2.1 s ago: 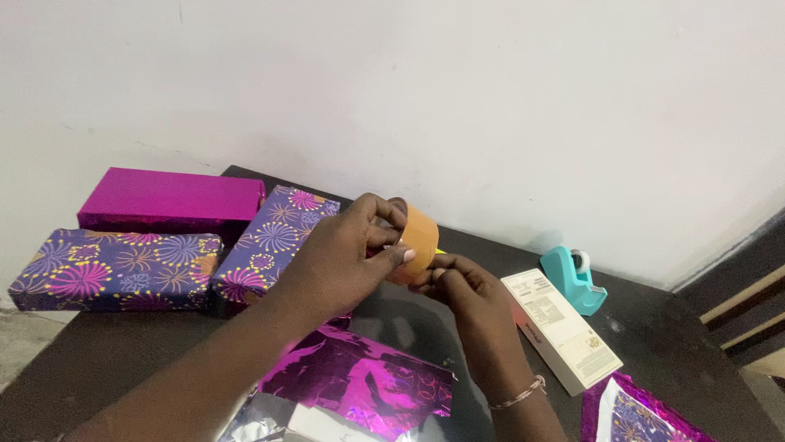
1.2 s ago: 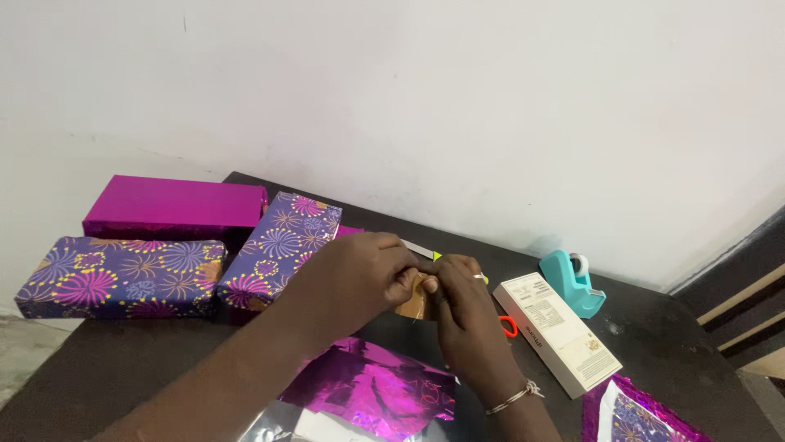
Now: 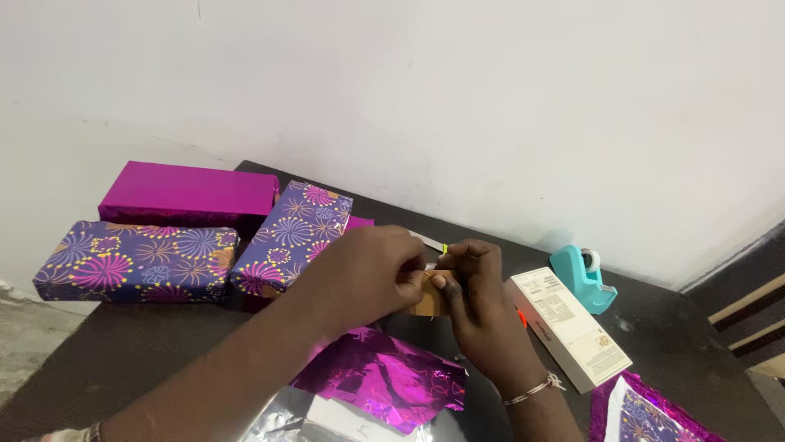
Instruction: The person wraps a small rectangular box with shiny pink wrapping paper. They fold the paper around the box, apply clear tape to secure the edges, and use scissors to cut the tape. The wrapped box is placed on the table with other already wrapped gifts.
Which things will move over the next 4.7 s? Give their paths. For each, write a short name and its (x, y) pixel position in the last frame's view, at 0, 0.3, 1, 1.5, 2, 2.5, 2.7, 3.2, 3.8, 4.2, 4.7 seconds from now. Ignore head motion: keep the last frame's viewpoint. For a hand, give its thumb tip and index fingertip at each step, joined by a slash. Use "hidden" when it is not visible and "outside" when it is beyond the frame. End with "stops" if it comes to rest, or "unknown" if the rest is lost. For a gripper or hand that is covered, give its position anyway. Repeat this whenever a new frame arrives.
brown tape roll: (428, 292) (427, 291) (426, 293) (425, 290) (422, 284) (430, 288) (430, 288) (422, 275) (427, 272) (434, 280) (431, 274)
left hand: (418, 281)/(413, 271) (417, 275)/(412, 265) (410, 278)/(408, 263) (418, 285)/(405, 268) (409, 251)/(403, 242) (426, 280)/(414, 278) (430, 280)/(418, 263) (398, 234)/(383, 232) (407, 217)/(408, 225) (429, 268)/(434, 260) (403, 239)/(390, 234)
right hand: (438, 277)/(450, 251) (435, 280)/(449, 250) (431, 280)/(444, 252) (431, 276)/(445, 250) (434, 276)/(449, 246) (438, 276)/(448, 244) (439, 275)/(451, 243) (442, 275)/(452, 240) (439, 279)/(443, 276) (438, 283)/(438, 274) (444, 283)/(448, 282)

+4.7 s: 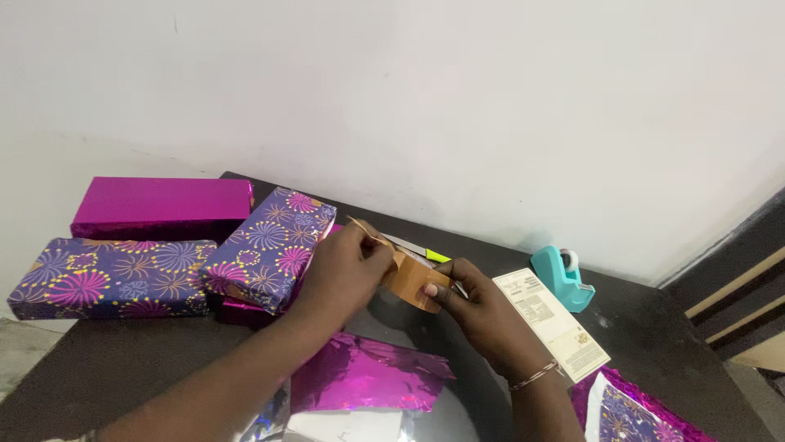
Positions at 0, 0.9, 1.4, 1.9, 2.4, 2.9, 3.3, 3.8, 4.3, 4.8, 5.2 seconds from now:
brown tape roll: (415, 280) (419, 280) (427, 290) (433, 285) (432, 289) (423, 284) (433, 292) (440, 292) (463, 298) (477, 308) (478, 308)
orange-handled scissors: (483, 323) (483, 323) (483, 323) (483, 323) (483, 320) (483, 319) (481, 322) (524, 340) (466, 357) (469, 340) (465, 352)
left hand: (387, 247)/(374, 242) (403, 265)/(385, 262) (404, 284)/(393, 288) (414, 277)/(407, 298) (412, 279)/(409, 294) (410, 279)/(401, 293) (417, 292)/(406, 304) (420, 305)/(408, 311) (434, 308)/(428, 314) (440, 308)/(427, 312) (434, 310)/(424, 312)
right hand: (427, 289)/(432, 288) (431, 291)/(426, 274) (453, 286)/(439, 283) (468, 272)/(447, 267) (460, 262)/(446, 259) (485, 337)/(505, 337) (482, 327)/(497, 330) (529, 336)/(517, 364) (517, 335)/(468, 414) (509, 339)/(470, 391) (488, 358)/(480, 401)

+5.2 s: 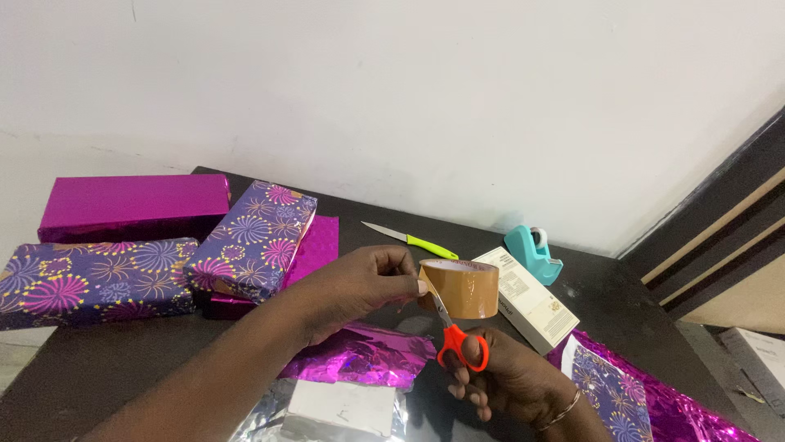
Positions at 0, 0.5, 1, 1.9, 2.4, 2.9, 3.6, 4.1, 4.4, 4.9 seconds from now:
brown tape roll: (460, 287) (465, 301) (478, 274) (422, 264) stops
orange-handled scissors: (451, 329) (447, 326) (479, 307) stops
shiny pink wrapping paper with silver back: (353, 368) (353, 368) (353, 368) (353, 368) (353, 368) (353, 368) (339, 436) (332, 432) (329, 428) (335, 417)
small white box: (340, 409) (340, 409) (340, 409) (340, 409) (340, 409) (340, 409) outside (325, 429) (329, 415) (340, 403)
small piece of brown tape: hidden hidden (429, 270) (441, 271) (452, 284) (445, 298) (436, 296) (434, 296) (439, 300) (379, 385)
left hand: (420, 292)/(410, 295) (430, 298)/(411, 302) (426, 278)/(413, 287) (442, 275)/(429, 290) (445, 288)/(430, 299) (415, 296)/(397, 284) (339, 441)/(351, 399) (319, 419)/(339, 396) (323, 420)/(341, 378) (326, 411)/(348, 369)
right hand: (472, 332)/(466, 373) (466, 325)/(444, 351) (481, 332)/(488, 328) (487, 308)/(488, 296) (441, 309)/(444, 299) (442, 321)/(451, 303) (434, 315)/(441, 305) (430, 318)/(440, 308) (433, 325)/(444, 311) (392, 418)/(389, 384)

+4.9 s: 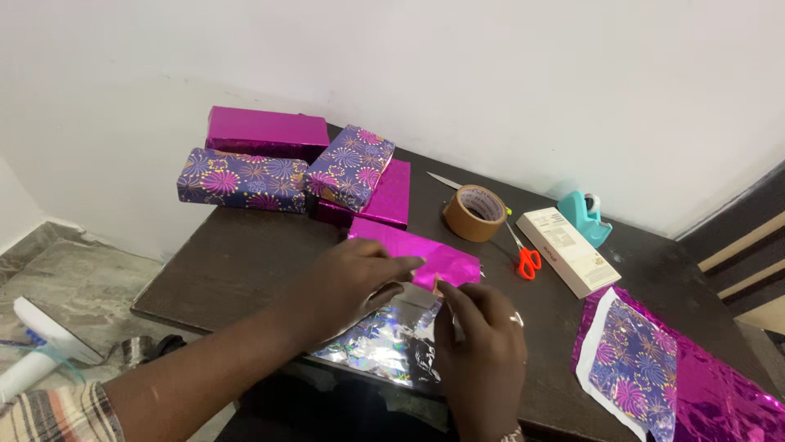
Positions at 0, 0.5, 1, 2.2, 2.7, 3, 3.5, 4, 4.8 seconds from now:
shiny pink wrapping paper with silver back: (399, 307) (401, 301) (407, 297) (384, 324) (381, 348) (378, 344) (380, 349) (393, 326) (406, 320)
small white box: (405, 295) hidden hidden (373, 348) (386, 341) (386, 334) (411, 288) (421, 264) (424, 256)
small piece of brown tape: (437, 284) (429, 282) (438, 284) (422, 268) (427, 269) (427, 257) (440, 223) (490, 213) (488, 211)
left hand: (395, 296)/(414, 269) (390, 290)/(412, 271) (401, 304)/(412, 279) (364, 407)/(375, 385) (375, 340)/(387, 292) (372, 323)/(385, 291) (396, 279)/(407, 256) (410, 251)/(411, 227) (417, 238)/(419, 230)
right hand: (444, 310)/(445, 283) (434, 309)/(432, 283) (437, 299)/(451, 265) (413, 290)/(421, 288) (412, 286)/(420, 274) (415, 280)/(425, 280) (436, 232)/(435, 239) (478, 227)/(489, 206) (488, 218)/(527, 196)

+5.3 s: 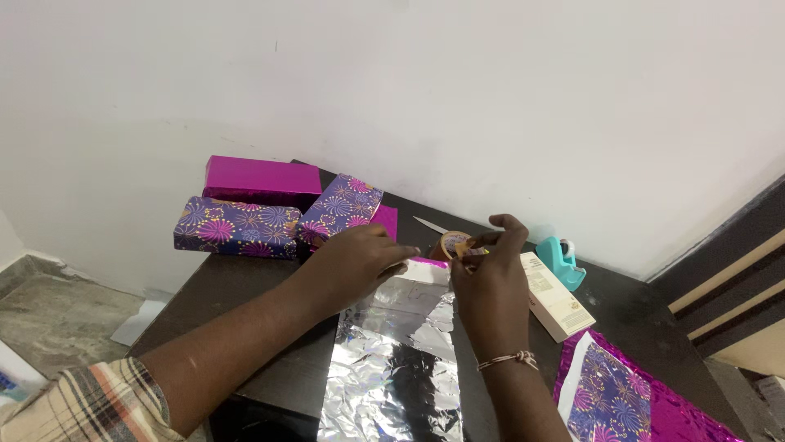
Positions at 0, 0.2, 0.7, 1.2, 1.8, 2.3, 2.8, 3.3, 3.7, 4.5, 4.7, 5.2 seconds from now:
shiny pink wrapping paper with silver back: (395, 350) (395, 347) (393, 349) (405, 353) (405, 360) (407, 359) (403, 360) (404, 358) (404, 356) (415, 348) stops
small piece of brown tape: (461, 252) (452, 255) (448, 258) (441, 263) (422, 268) (436, 268) (422, 270) (424, 275) (422, 276) (426, 268) (427, 270) (417, 251)
left hand: (405, 274)/(410, 255) (406, 270)/(409, 248) (406, 266)/(402, 254) (415, 289)/(416, 248) (412, 289)/(416, 253) (415, 290)/(416, 242) (410, 291)/(419, 243) (414, 285)/(413, 266) (414, 283)/(412, 269) (416, 291)/(410, 259) stops
right hand: (454, 259)/(495, 221) (440, 262)/(488, 232) (436, 269)/(482, 240) (434, 272)/(464, 237) (433, 268)/(438, 226) (430, 270)/(441, 245) (433, 264)/(427, 196) (426, 271)/(427, 218) (435, 280)/(433, 257) (439, 268)/(442, 269) (441, 271)/(441, 273) (425, 257)/(428, 247)

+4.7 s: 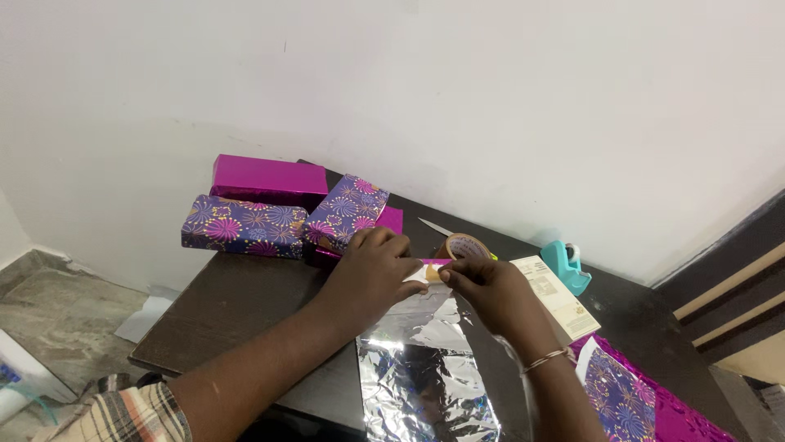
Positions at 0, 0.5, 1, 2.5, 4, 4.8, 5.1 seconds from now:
shiny pink wrapping paper with silver back: (420, 350) (421, 350) (420, 351) (399, 352) (423, 367) (442, 321) (435, 315)
small piece of brown tape: (433, 273) (425, 254) (425, 261) (430, 271) (434, 274) (436, 282) hidden
left hand: (423, 294)/(413, 268) (420, 294)/(418, 266) (421, 294)/(416, 265) (414, 303)/(419, 263) (435, 297)/(419, 268) (421, 300)/(433, 277) (417, 291)/(421, 278)
right hand: (448, 273)/(447, 276) (432, 260)/(435, 250) (428, 283)/(427, 265) (433, 328)/(436, 293) outside/(434, 414) (465, 289)/(458, 276) (437, 260)/(448, 264)

